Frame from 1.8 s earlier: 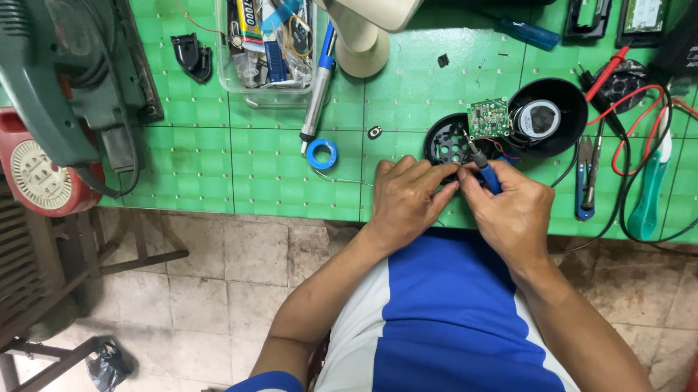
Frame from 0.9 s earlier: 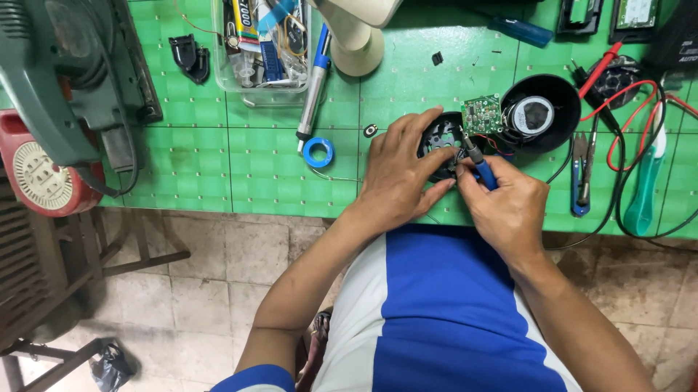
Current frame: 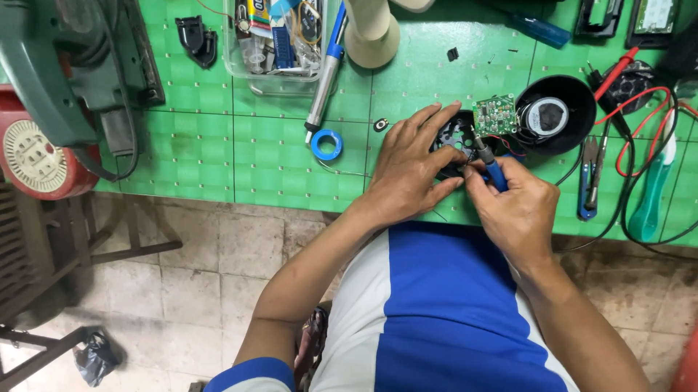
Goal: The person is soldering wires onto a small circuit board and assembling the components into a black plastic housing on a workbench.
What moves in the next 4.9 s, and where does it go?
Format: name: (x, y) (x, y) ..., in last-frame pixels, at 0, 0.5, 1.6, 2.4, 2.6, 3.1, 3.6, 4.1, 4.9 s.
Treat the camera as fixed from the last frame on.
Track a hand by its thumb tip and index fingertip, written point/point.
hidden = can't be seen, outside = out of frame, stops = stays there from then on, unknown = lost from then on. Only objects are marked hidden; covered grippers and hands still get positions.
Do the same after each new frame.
blue soldering iron: (492, 168) (490, 167) (489, 170) (499, 175) (500, 174) (497, 177) (513, 190) (504, 186) (502, 180)
right hand: (473, 170)/(475, 168) (475, 170)/(476, 168) (483, 172)/(481, 167) (499, 179)/(485, 167) (500, 178)/(486, 167) (482, 187)/(483, 164) (511, 199)/(501, 165) (503, 194)/(483, 163) (497, 191)/(478, 162)

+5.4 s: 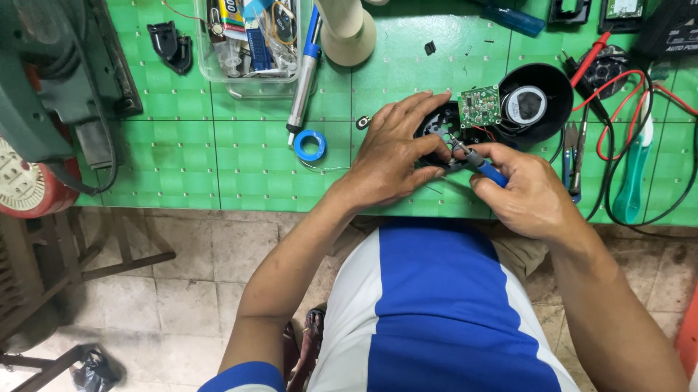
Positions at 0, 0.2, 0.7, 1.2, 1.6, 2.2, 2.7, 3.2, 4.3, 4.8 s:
blue soldering iron: (486, 169) (486, 169) (487, 172) (486, 173) (486, 173) (487, 170) (489, 170) (487, 173) (489, 183) (487, 182)
left hand: (441, 175)/(443, 160) (441, 175)/(444, 158) (442, 174)/(447, 158) (441, 174)/(447, 159) (440, 174)/(445, 158) (442, 174)/(445, 158) (443, 174)/(447, 159) (444, 173)/(447, 159) (442, 174)/(440, 138) (458, 190)/(460, 171)
right hand: (479, 179)/(462, 157) (478, 179)/(463, 155) (480, 182)/(466, 156) (481, 184)/(466, 155) (482, 185)/(467, 155) (481, 182)/(465, 151) (483, 182)/(468, 150) (488, 187)/(467, 156) (493, 199)/(462, 155) (494, 198)/(462, 155)

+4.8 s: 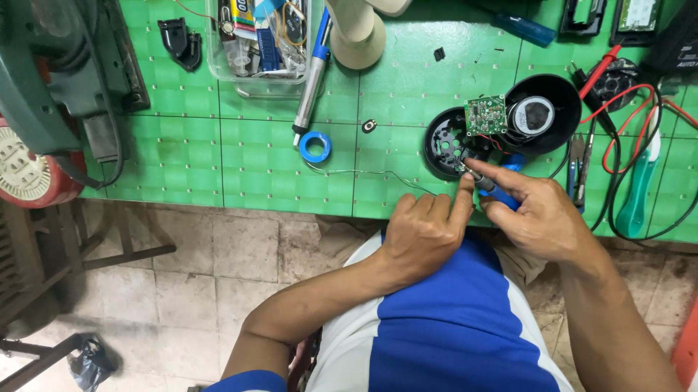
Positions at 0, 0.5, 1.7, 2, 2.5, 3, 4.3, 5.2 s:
blue soldering iron: (494, 191) (495, 189) (496, 187) (493, 186) (492, 183) (501, 186) (466, 160) (456, 161)
round black perforated housing cover: (454, 143) (453, 143) (453, 144) (451, 143) (449, 144) (450, 146) (440, 143) (440, 141)
left hand: (465, 198)/(467, 178) (452, 195)/(465, 171) (451, 197)/(463, 171) (453, 198)/(460, 170) (455, 197)/(457, 170) (450, 196)/(455, 172) (451, 175)/(446, 177) (444, 176)/(446, 172)
right hand: (500, 207)/(470, 162) (497, 205)/(471, 162) (496, 203)/(470, 165) (499, 204)/(469, 165) (497, 203)/(468, 166) (494, 202)/(477, 167) (496, 174)/(476, 146) (498, 157)/(501, 175)

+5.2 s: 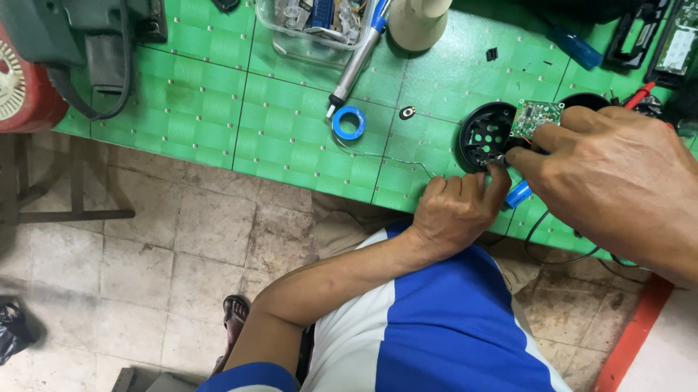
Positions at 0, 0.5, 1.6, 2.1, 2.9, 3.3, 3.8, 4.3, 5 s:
right hand: (550, 161)/(552, 178) (549, 167)/(545, 181) (574, 163)/(574, 187) (554, 168)/(552, 184) (567, 165)/(569, 185) (565, 163)/(567, 184) (569, 164)/(565, 185) (578, 162)/(571, 185) (577, 154)/(567, 177)

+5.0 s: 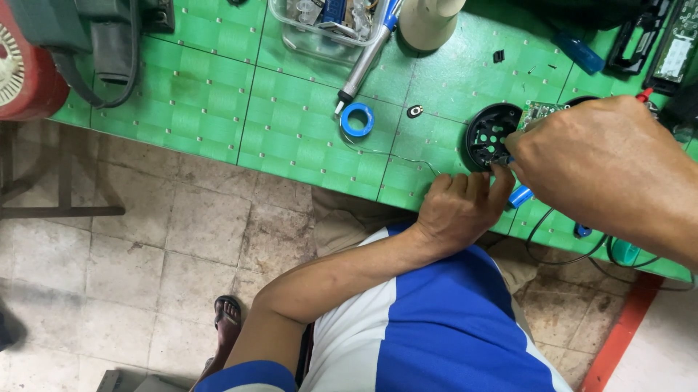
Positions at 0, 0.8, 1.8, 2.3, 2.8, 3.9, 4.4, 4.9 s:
right hand: (579, 157)/(568, 179) (552, 153)/(551, 155) (569, 171)/(564, 191) (567, 163)/(568, 183) (547, 152)/(545, 166) (560, 157)/(556, 169) (574, 164)/(567, 185) (525, 159)/(578, 178)

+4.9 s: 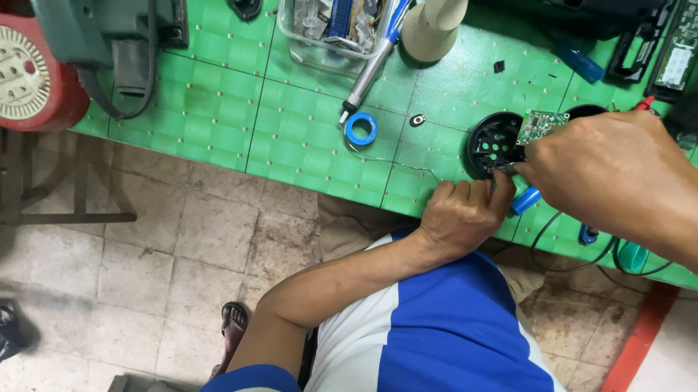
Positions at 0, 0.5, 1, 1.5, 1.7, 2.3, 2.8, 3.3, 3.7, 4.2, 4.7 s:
blue soldering iron: (513, 167) (587, 150) (592, 152) (588, 196) (580, 202) (570, 207) (553, 201) (534, 196) (531, 197) stops
round black perforated housing cover: (495, 145) (501, 145) (503, 144) (503, 142) (509, 138) (521, 131) (502, 141) stops
left hand: (493, 178)/(494, 177) (496, 174)/(500, 174) (497, 173)/(501, 174) (496, 174)/(504, 170) (495, 175)/(507, 166) (507, 181)/(487, 136) (487, 190)/(502, 93) (498, 181)/(505, 105) (500, 181)/(510, 108) (492, 187)/(503, 107) (499, 188)/(502, 107)
right hand: (523, 169)/(576, 188) (579, 152)/(586, 145) (588, 158)/(589, 140) (585, 198)/(592, 184) (577, 207)/(588, 192) (568, 209)/(575, 196) (536, 198)/(544, 183) (520, 194)/(514, 169) (518, 198)/(508, 170) (515, 200)/(501, 170) (516, 203)/(501, 171)

